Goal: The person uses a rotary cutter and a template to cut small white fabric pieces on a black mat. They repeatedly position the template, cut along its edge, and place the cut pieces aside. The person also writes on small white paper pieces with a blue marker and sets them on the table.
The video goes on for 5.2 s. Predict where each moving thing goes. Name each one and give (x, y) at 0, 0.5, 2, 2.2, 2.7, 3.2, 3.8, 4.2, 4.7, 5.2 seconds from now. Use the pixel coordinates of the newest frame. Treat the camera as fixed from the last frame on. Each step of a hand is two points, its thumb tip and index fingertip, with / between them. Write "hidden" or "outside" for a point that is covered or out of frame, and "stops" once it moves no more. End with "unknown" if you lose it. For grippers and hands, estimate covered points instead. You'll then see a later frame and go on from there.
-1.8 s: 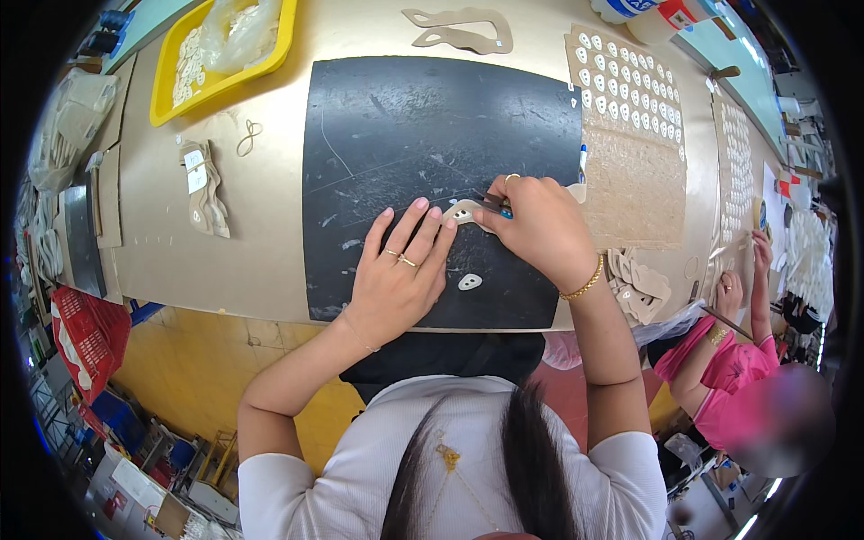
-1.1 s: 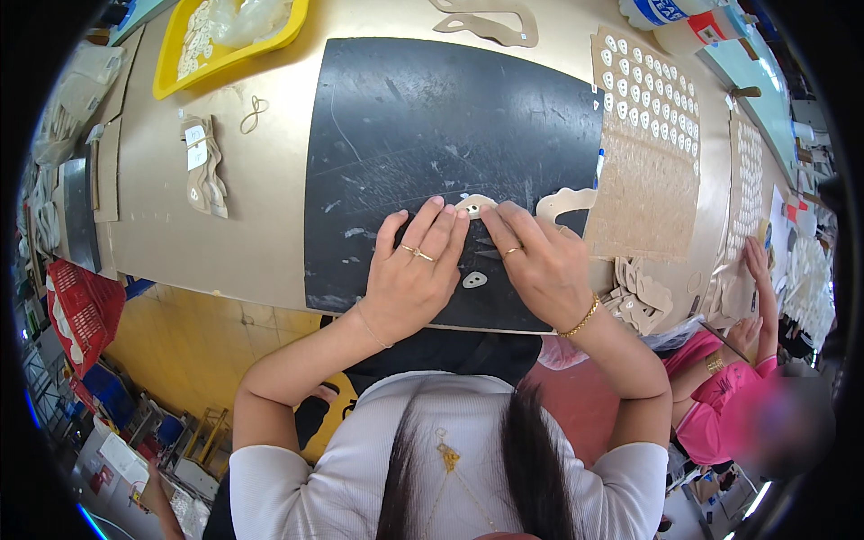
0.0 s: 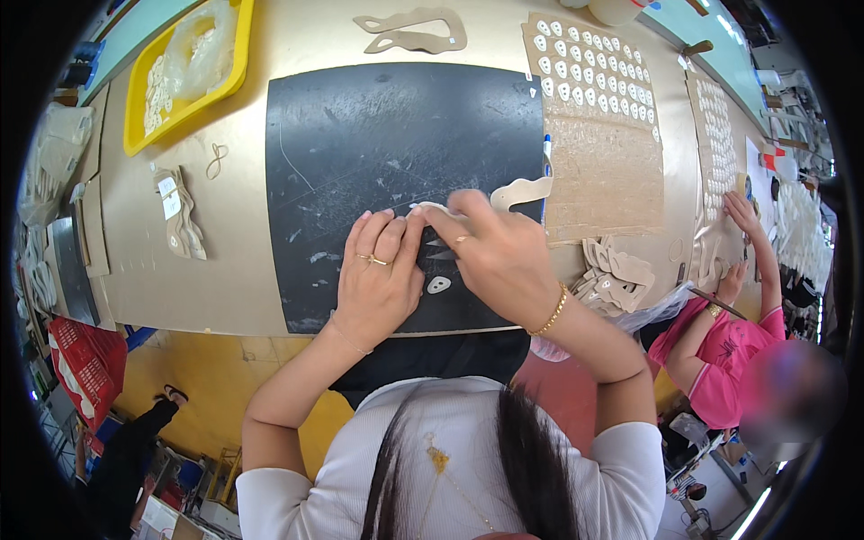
beige wavy U-shaped fabric strip: (501, 201) (507, 223) (526, 181) (530, 179) (527, 179) (570, 226) (632, 272) hidden hidden hidden
beige wavy U-shaped fabric strip: (419, 32) (419, 32) (419, 32) (419, 32) (419, 32) (419, 32) (419, 32) (419, 32) (410, 25) (459, 33)
small white two-hole patch: (425, 216) (425, 216) hidden hidden hidden (539, 246) (597, 290) hidden hidden hidden
blue and green thread snips: hidden (562, 236) (557, 201) (555, 201) (549, 196) (601, 248) (667, 301) (617, 184) (428, 22) (496, 29)
left hand: (407, 261)/(418, 212) (395, 226)/(408, 185) (458, 242)/(481, 208) (453, 243)/(479, 210) (446, 238)/(479, 208) (424, 210)/(450, 174) (433, 209)/(460, 182) (447, 212)/(471, 179) (476, 211)/(493, 183) (480, 211)/(495, 186)
right hand: (460, 241)/(439, 211) (525, 224)/(542, 219) (534, 186)/(539, 181) (534, 187)/(539, 180) (531, 184)/(533, 173) (584, 232)/(578, 213) (652, 287)/(653, 275) (594, 166)/(596, 154) (413, 37)/(424, 20) (474, 37)/(478, 34)

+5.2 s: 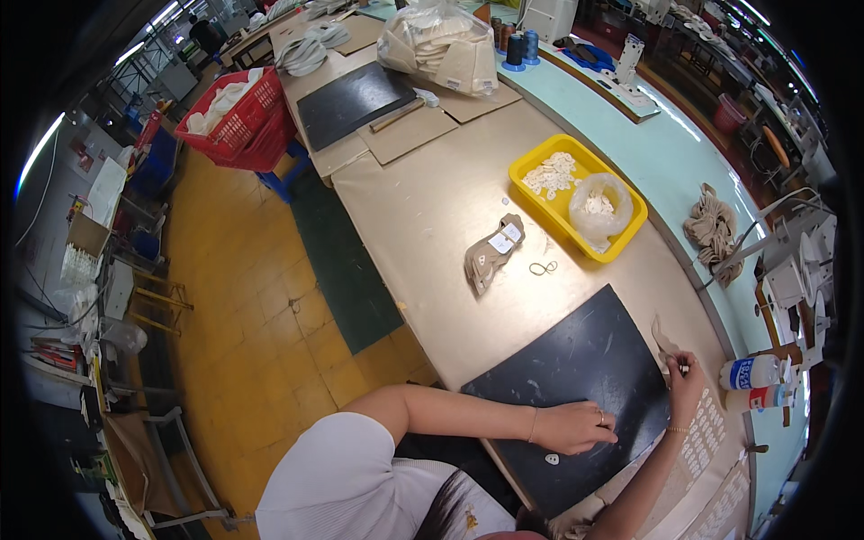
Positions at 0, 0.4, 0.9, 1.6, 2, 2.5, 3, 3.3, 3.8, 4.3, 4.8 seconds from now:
beige wavy U-shaped fabric strip: (668, 352) (638, 432) (621, 447) (622, 448) (622, 449) (621, 451) (608, 462) (590, 468) stops
blue and green thread snips: (682, 366) (636, 439) (614, 460) (611, 460) (613, 461) (611, 462) (594, 473) (564, 468) stops
left hand: (589, 445)/(609, 441) (592, 436)/(611, 432) (565, 439)/(584, 435) (562, 444)/(579, 439) (566, 443)/(578, 441) (563, 443)/(577, 442) (535, 437)/(554, 433) (511, 445)/(527, 447) (502, 452)/(530, 456) stops
right hand: (671, 360)/(673, 360) (622, 431)/(625, 430) (603, 445)/(602, 449) (598, 446)/(600, 447) (600, 446)/(600, 449) (601, 451)/(603, 451) (584, 457)/(581, 460) (548, 456)/(552, 457) stops

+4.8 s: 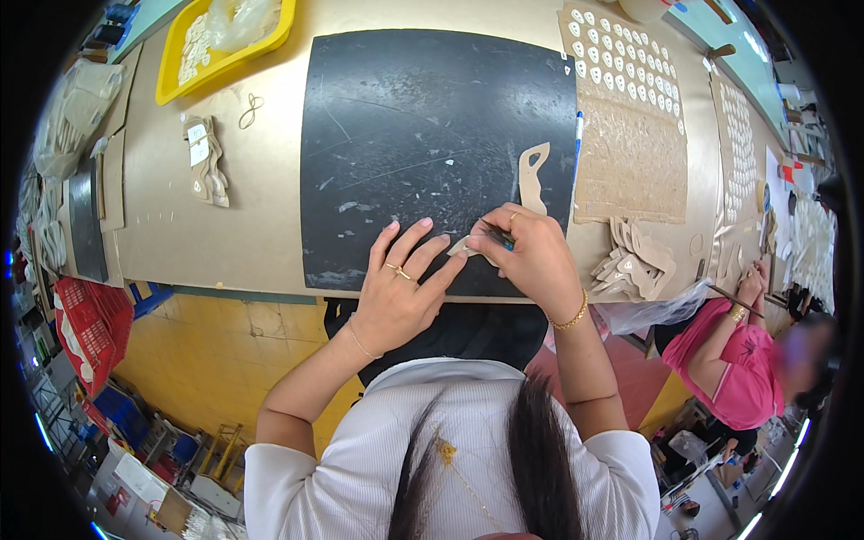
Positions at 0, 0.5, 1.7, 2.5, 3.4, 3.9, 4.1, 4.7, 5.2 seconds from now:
beige wavy U-shaped fabric strip: (529, 213) (529, 213) (541, 216) (541, 211) (535, 205) (535, 205) (536, 203) (537, 202) (499, 202)
blue and green thread snips: (499, 235) (500, 236) (506, 240) (507, 233) (497, 226) (492, 220) (498, 219) (594, 207) (543, 205)
left hand: (439, 282)/(460, 257) (438, 280)/(465, 254) (442, 275)/(464, 260) (442, 272)/(463, 259) (439, 280)/(464, 246) (441, 276)/(466, 247) (439, 279)/(466, 248) (450, 265)/(465, 236) (445, 261)/(461, 223)
right hand: (471, 242)/(480, 231) (471, 242)/(480, 231) (488, 244)/(492, 231) (487, 240)/(497, 224) (483, 236)/(490, 219) (476, 236)/(489, 215) (479, 235)/(491, 214) (564, 195)/(571, 194) (519, 207)/(538, 192)

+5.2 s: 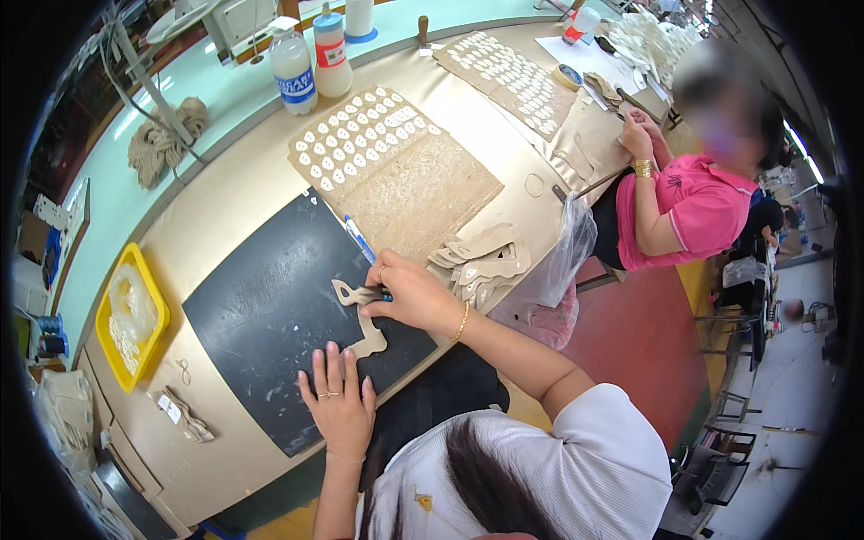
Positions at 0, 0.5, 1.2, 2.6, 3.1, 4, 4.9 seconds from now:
beige wavy U-shaped fabric strip: (367, 313) (366, 322) (383, 325) (484, 260) (478, 250) (478, 250) hidden
small white two-hole patch: hidden hidden (358, 361) (467, 277) hidden hidden hidden
blue and green thread snips: (382, 294) (373, 306) hidden (498, 237) (521, 210) (270, 293) (270, 293)
blue and white pen: (360, 240) (360, 240) (360, 240) (360, 240) (360, 240) (358, 232) (341, 250)
left hand: (364, 381)/(347, 351) (361, 382)/(346, 351) (373, 388)/(344, 361) (361, 382)/(350, 360) (366, 382)/(352, 356) (364, 352)/(340, 320) (186, 58)/(180, 43)
right hand: (367, 311)/(372, 289) (361, 325)/(360, 303) (381, 315)/(373, 299) (477, 259)/(475, 242) (503, 223)/(511, 212) (349, 244)/(358, 212) (308, 255)/(329, 271)

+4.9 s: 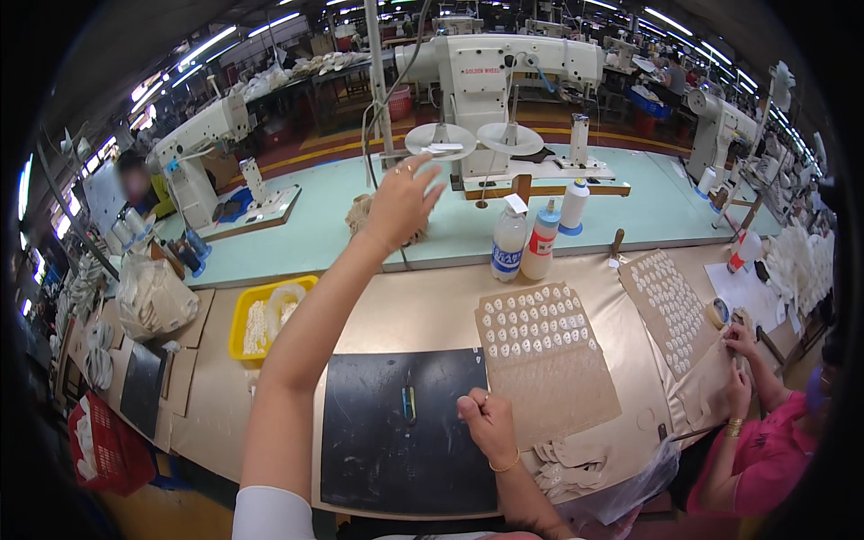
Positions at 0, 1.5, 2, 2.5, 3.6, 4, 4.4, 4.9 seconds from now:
blue and white pen: (482, 406) (467, 418) (518, 404) (469, 408) (453, 472) (456, 469) (472, 473) (470, 473)
small white paper slip: (444, 147) (452, 142) (469, 167) (432, 480) stops
left hand: (439, 189)/(438, 170) (435, 138)/(439, 131) (434, 173)/(449, 156) (414, 495)/(426, 478) (430, 514)/(432, 496) stops
right hand: (458, 397)/(463, 414) (445, 417)/(458, 422) (495, 407)/(486, 409) (479, 389)/(461, 403) (421, 475)/(443, 479) (424, 471)/(445, 476) (440, 474)/(460, 481) (436, 476)/(457, 479)

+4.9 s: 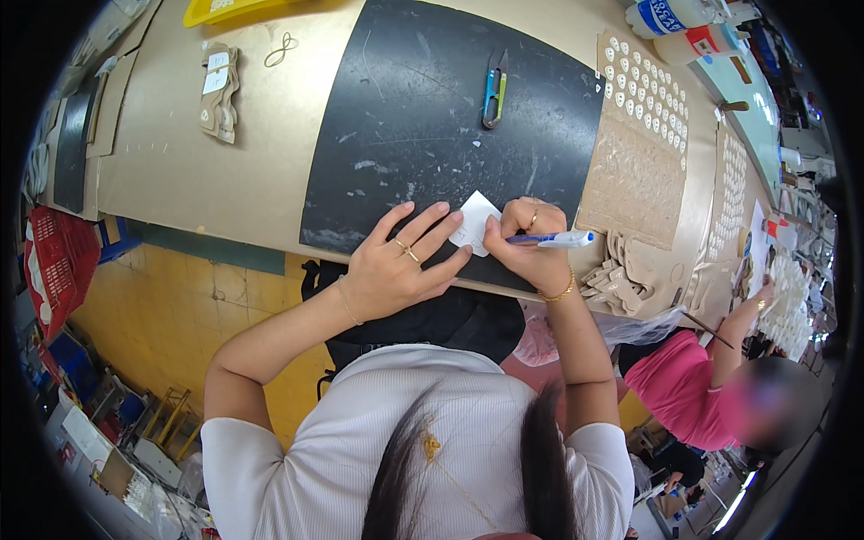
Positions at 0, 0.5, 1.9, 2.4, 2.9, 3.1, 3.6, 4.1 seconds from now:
blue and white pen: (547, 239) (567, 235) (576, 217) (540, 207) (546, 209) (563, 223) (555, 222) (585, 221)
right hand: (480, 222)/(511, 238) (517, 205)/(523, 214) (516, 190)/(537, 216) (484, 184)/(509, 206) (493, 179)/(517, 204) (504, 193)/(528, 220) (502, 197)/(525, 220) (549, 190)/(550, 205)

